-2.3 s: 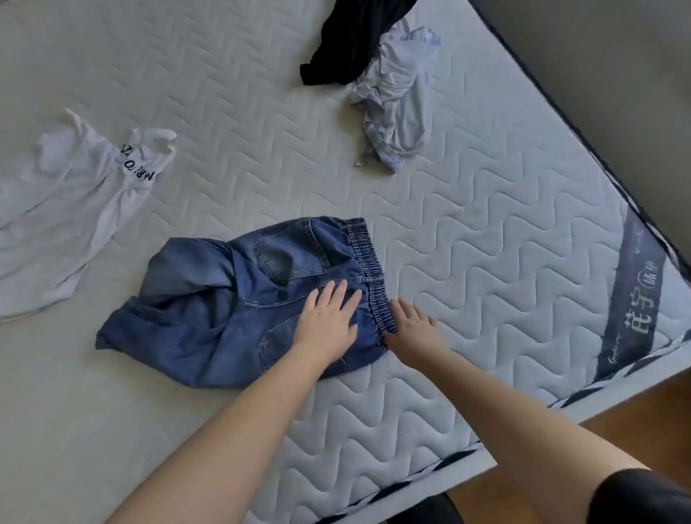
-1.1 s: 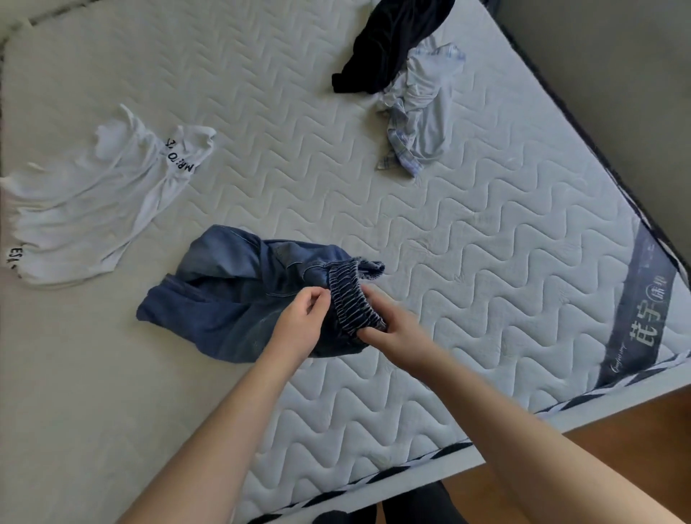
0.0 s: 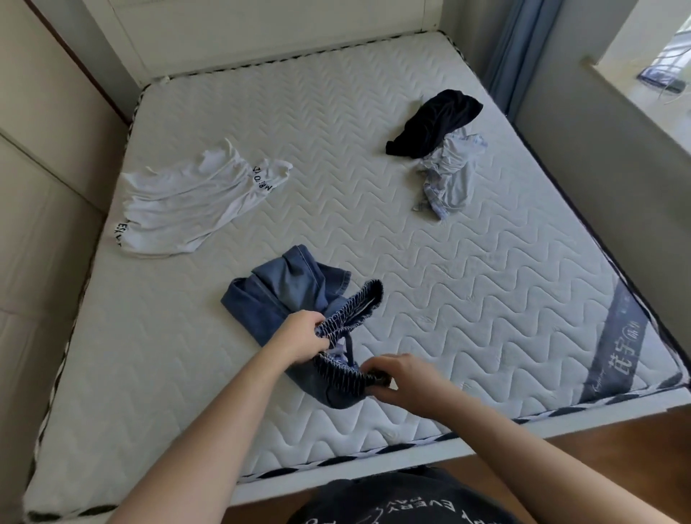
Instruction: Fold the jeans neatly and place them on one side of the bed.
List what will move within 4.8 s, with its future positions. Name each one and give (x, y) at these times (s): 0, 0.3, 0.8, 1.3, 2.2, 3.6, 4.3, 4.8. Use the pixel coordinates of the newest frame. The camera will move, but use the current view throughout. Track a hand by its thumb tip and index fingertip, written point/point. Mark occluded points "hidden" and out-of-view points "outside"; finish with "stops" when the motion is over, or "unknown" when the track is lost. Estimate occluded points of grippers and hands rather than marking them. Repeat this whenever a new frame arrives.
blue denim jeans: (297, 297) (291, 338) (254, 320) (278, 311) (279, 309) (288, 304) (311, 309) (311, 317)
left hand: (328, 342)/(325, 341) (296, 305)/(304, 287) (250, 285)/(273, 278) (254, 262)/(270, 254) (275, 250)/(290, 235) (250, 269)/(302, 252) (267, 277)/(259, 255) (241, 286)/(246, 268)
right hand: (365, 387)/(358, 366) (346, 335)/(352, 292) (310, 275)/(313, 242) (317, 234)/(324, 225) (328, 301)/(328, 297) (356, 268)/(350, 239) (359, 268)/(374, 267) (340, 278)/(358, 260)

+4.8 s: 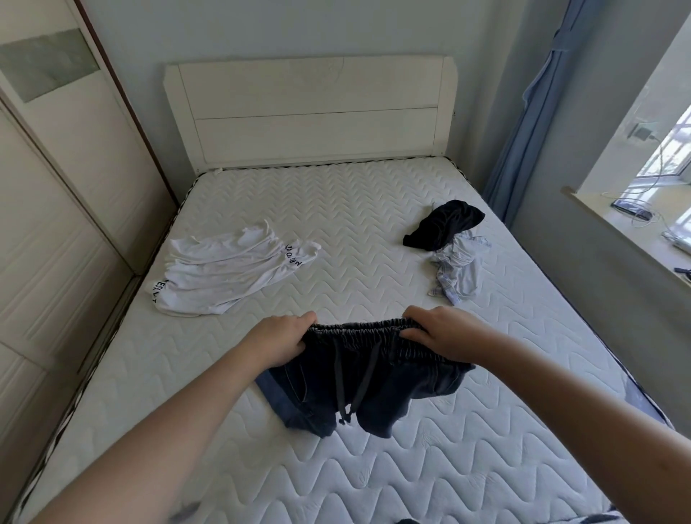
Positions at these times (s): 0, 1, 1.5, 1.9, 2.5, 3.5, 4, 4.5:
blue denim jeans: (358, 373) (354, 195) (397, 91) (403, 99) (420, 109) (420, 131) (425, 117) (415, 153)
left hand: (300, 339)/(306, 324) (261, 57)/(254, 32) outside outside outside outside/(302, 9) outside outside
right hand: (397, 335)/(408, 323) (458, 71)/(465, 26) outside outside outside outside/(509, 18) outside outside

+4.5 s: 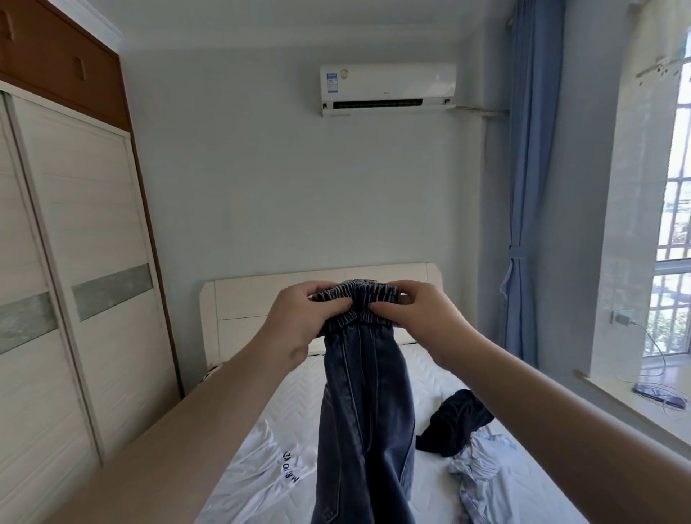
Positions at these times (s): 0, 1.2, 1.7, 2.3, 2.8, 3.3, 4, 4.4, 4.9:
blue denim jeans: (365, 416) (352, 434) (348, 474) (338, 507) (358, 519) (353, 523) outside outside outside
left hand: (350, 302)/(344, 290) (357, 317)/(341, 310) (335, 381)/(333, 357) (342, 413)/(347, 386) (347, 437)/(348, 399) (334, 427)/(336, 402) (344, 435)/(345, 411) (331, 432)/(332, 387) (343, 442)/(335, 424)
right hand: (372, 305)/(371, 294) (352, 339)/(335, 318) (392, 354)/(378, 352) (390, 400)/(379, 386) (390, 385)/(396, 385) (404, 410)/(391, 424) (406, 434)/(404, 442) (408, 405)/(402, 408) (413, 395)/(406, 400)

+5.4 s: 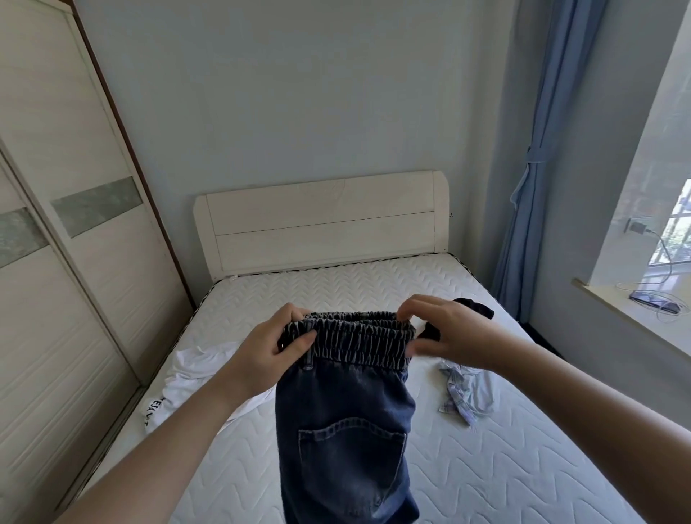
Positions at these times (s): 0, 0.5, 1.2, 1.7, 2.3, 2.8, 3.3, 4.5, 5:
blue denim jeans: (345, 430) (354, 433) (360, 432) (376, 415) (394, 460) (383, 467) (384, 466) outside outside
left hand: (313, 331)/(303, 334) (322, 361)/(302, 349) (328, 342)/(305, 337) (360, 330)/(367, 260) (386, 328)/(385, 298) (383, 342)/(388, 311) (292, 332)/(288, 293) (270, 481)/(274, 424) (291, 521)/(282, 499)
right hand: (398, 349)/(393, 322) (408, 352)/(408, 332) (409, 335)/(418, 323) (381, 284)/(386, 254) (453, 446)/(438, 469) (448, 450)/(414, 462) (464, 418)/(444, 413) (681, 381)/(666, 351) (540, 493)/(537, 479)

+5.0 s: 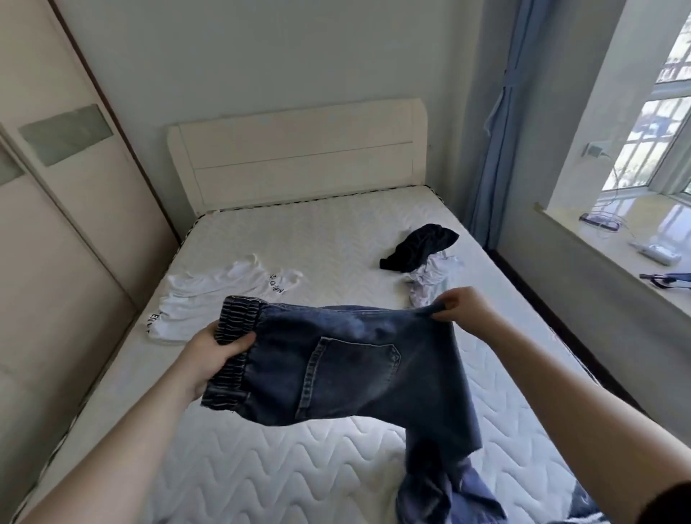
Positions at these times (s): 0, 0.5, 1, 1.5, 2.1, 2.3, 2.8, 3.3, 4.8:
blue denim jeans: (389, 373) (325, 392) (257, 414) (246, 429) (258, 432) (255, 442) (263, 423) (266, 433) (286, 432)
left hand: (255, 336)/(250, 328) (191, 385)/(188, 381) (140, 435)/(145, 432) (145, 453)/(139, 448) (155, 459)/(147, 469) (155, 456)/(146, 465) (158, 461)/(149, 468) (142, 459)/(139, 469) (350, 455)/(367, 427)
right hand: (437, 323)/(437, 315) (351, 342)/(353, 336) (279, 371)/(277, 368) (261, 382)/(250, 383) (268, 381)/(266, 379) (229, 400)/(229, 383) (199, 437)/(205, 417) (209, 490)/(208, 452) (411, 465)/(424, 487)

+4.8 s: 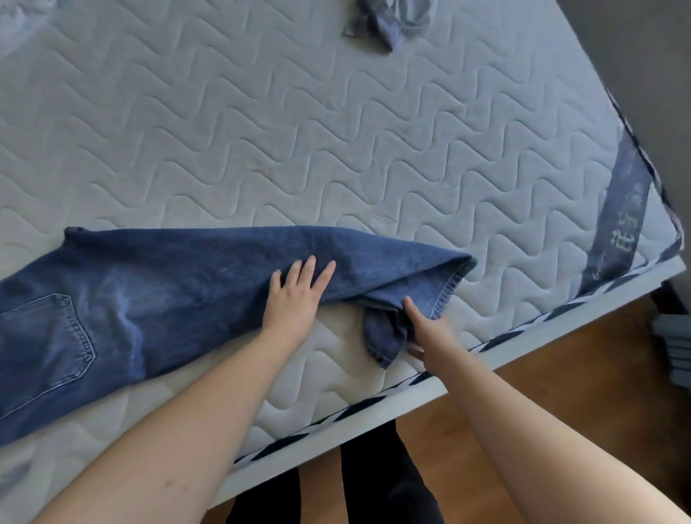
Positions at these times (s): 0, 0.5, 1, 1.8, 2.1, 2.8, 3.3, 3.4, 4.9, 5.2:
blue denim jeans: (184, 297) (178, 276) (116, 297) (180, 301) (196, 284) (332, 265) (341, 244) (342, 245) (256, 274) (251, 278)
left hand: (306, 299)/(327, 258) (300, 257)/(308, 252) (165, 298)/(176, 309) (300, 312)/(304, 288) (341, 277)/(336, 247) (384, 206)/(370, 196) (394, 151)/(395, 158) (406, 146)/(402, 154) (231, 248)/(227, 232) (215, 219)/(221, 218)
right hand: (403, 296)/(416, 311) (437, 274)/(437, 266) (204, 251)/(195, 227) (386, 300)/(392, 294) (428, 258)/(435, 243) (444, 245)/(444, 250) (459, 253)/(457, 240) (461, 260)/(459, 247) (303, 302)/(303, 318) (309, 318)/(307, 330)

